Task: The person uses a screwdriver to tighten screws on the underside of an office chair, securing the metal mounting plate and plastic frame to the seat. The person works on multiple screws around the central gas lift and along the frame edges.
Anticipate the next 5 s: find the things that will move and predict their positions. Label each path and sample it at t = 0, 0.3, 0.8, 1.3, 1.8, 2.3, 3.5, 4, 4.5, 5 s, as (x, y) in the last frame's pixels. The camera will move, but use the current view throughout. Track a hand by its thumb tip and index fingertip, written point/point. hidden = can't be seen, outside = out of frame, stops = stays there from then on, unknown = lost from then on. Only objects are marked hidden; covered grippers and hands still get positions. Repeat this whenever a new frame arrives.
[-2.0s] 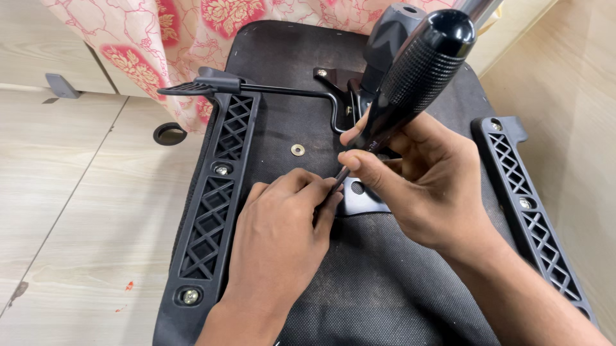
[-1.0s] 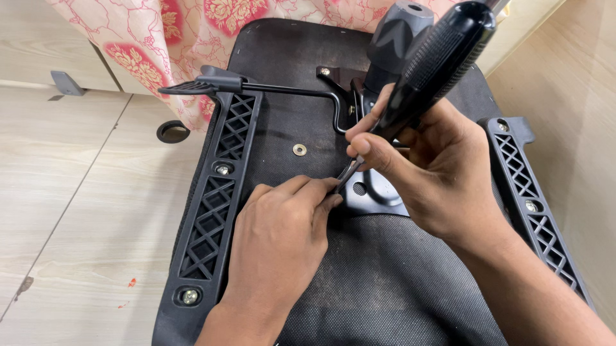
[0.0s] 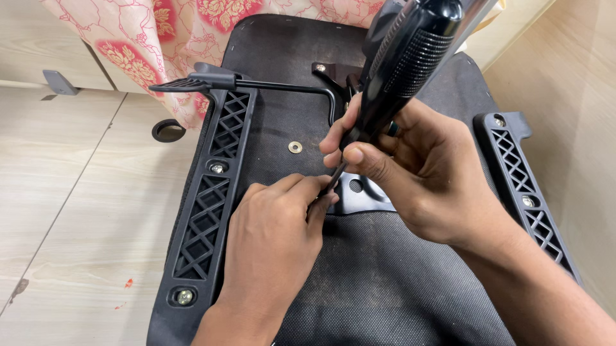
black-handled screwdriver: (395, 79) (384, 81) (389, 79) (402, 83) (405, 87) (412, 90) (503, 149) (530, 172) (563, 184) (571, 188)
left hand: (330, 198)/(324, 187) (329, 197)/(325, 188) (329, 197)/(323, 188) (332, 198)/(316, 200) (332, 197)/(319, 194) (331, 200)/(320, 195) (364, 223)/(364, 206) (411, 229)/(410, 212) (448, 246)/(446, 231) (442, 236)/(436, 221)
right hand: (351, 154)/(344, 117) (343, 156)/(337, 124) (359, 143)/(341, 89) (362, 157)/(342, 126) (355, 162)/(343, 130) (353, 163)/(349, 133) (457, 165)/(450, 147) (502, 175)/(483, 167) (519, 185)/(512, 169) (540, 181)/(525, 177)

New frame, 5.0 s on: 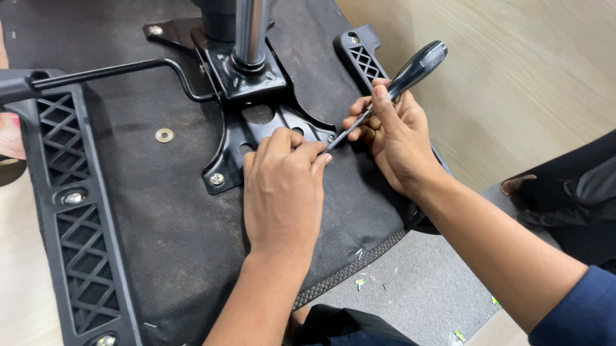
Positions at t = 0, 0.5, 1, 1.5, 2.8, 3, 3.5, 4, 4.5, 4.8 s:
black-handled screwdriver: (401, 84) (420, 78) (434, 79) (444, 81) (459, 91) (463, 91) (464, 81) (409, 33) (387, 31) (385, 32)
left hand: (329, 157)/(321, 147) (327, 150)/(321, 142) (337, 149)/(330, 139) (334, 146)/(323, 142) (348, 145)/(337, 134) (348, 147)/(337, 137) (346, 142)/(337, 136) (342, 139)/(331, 138) (342, 140)/(329, 144) (341, 139)/(328, 147)
right hand: (381, 86)/(373, 86) (395, 84)/(389, 84) (402, 86)/(399, 83) (406, 93)/(399, 90) (432, 92)/(415, 94) (433, 92)/(415, 94) (415, 92)/(411, 88) (376, 72)/(371, 72) (367, 90)/(357, 25) (369, 92)/(347, 51)

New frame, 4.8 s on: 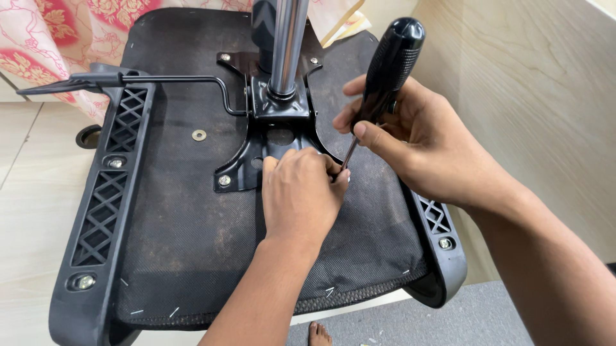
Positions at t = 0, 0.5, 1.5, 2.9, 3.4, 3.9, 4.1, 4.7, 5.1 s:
black-handled screwdriver: (383, 82) (399, 84) (401, 84) (414, 92) (416, 86) (414, 85) (424, 91) (440, 66) (423, 97)
left hand: (347, 174)/(333, 178) (346, 172)/(335, 175) (345, 176)/(333, 178) (350, 176)/(337, 176) (349, 176)/(335, 178) (351, 176)/(341, 177) (352, 178)/(343, 171) (309, 138)/(308, 119) (330, 141)/(325, 119)
right hand: (359, 131)/(348, 93) (366, 129)/(365, 112) (365, 126)/(366, 103) (375, 136)/(377, 112) (371, 129)/(380, 111) (390, 128)/(376, 99) (396, 133)/(382, 107) (414, 84)/(411, 79) (409, 103)/(404, 112)

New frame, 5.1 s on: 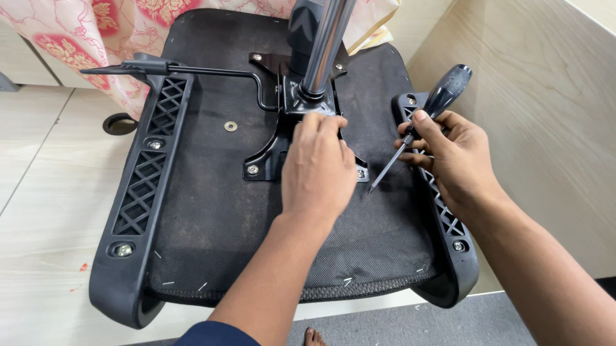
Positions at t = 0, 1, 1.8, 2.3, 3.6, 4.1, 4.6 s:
black-handled screwdriver: (433, 108) (506, 107) (522, 97) (508, 78) (447, 24) (410, 11) (396, 9)
left hand: (344, 141)/(340, 121) (449, 228)/(432, 199) (408, 175)/(402, 155) (369, 151)/(367, 133) (263, 33)/(286, 34) (286, 22)/(297, 39) (310, 5)/(298, 21)
right hand: (420, 112)/(414, 120) (488, 127)/(477, 114) (501, 113)/(491, 99) (490, 92)/(482, 80) (418, 32)/(429, 20) (381, 31)/(391, 11) (364, 30)/(369, 13)

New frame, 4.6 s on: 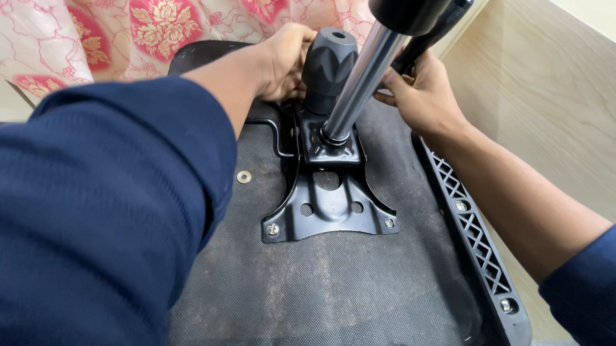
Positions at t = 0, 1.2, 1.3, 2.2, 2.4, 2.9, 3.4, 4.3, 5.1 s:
black-handled screwdriver: (418, 46) (411, 50) (411, 51) (414, 51) (413, 51) (415, 50) (414, 51) (404, 50) (382, 42)
left hand: (319, 39)/(308, 58) (323, 32)/(333, 57) (321, 30)/(333, 56) (327, 30)/(345, 63) (333, 26)/(346, 66) (336, 25)/(349, 66) (336, 28)/(345, 63) (293, 50)/(301, 68) (317, 56)/(323, 65)
right hand: (383, 69)/(387, 50) (389, 44)/(385, 37) (391, 42)/(386, 35) (395, 38)/(389, 36) (393, 38)/(381, 42) (391, 36)/(378, 44) (392, 37)/(377, 47) (376, 46)/(367, 41) (363, 52)/(359, 48)

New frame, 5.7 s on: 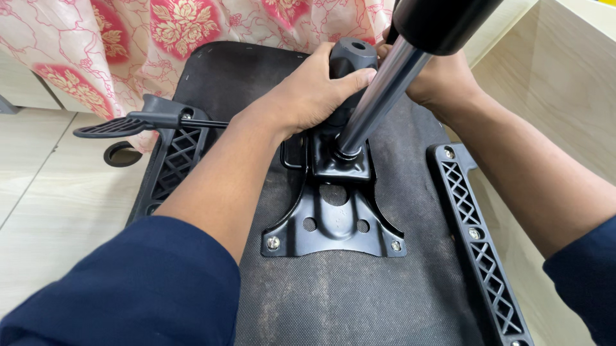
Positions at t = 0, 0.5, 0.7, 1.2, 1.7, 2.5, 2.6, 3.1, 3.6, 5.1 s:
black-handled screwdriver: (391, 35) (423, 43) (436, 46) (472, 55) (477, 53) (465, 53) (463, 56) (443, 63) (432, 65) hidden
left hand: (373, 77)/(350, 56) (381, 79)/(336, 47) (384, 98)/(335, 47) (383, 96)/(334, 47) (382, 96)/(333, 45) (380, 95)/(328, 46) (380, 94)/(326, 41) (381, 93)/(327, 43) (381, 93)/(332, 44) (383, 93)/(333, 46)
right hand: (377, 52)/(385, 50) (398, 59)/(402, 52) (407, 59)/(406, 44) (421, 72)/(414, 54) (424, 73)/(414, 59) (406, 69)/(404, 68) (406, 70)/(405, 69) (400, 68)/(401, 74) (400, 68)/(394, 63) (400, 52)/(391, 62)

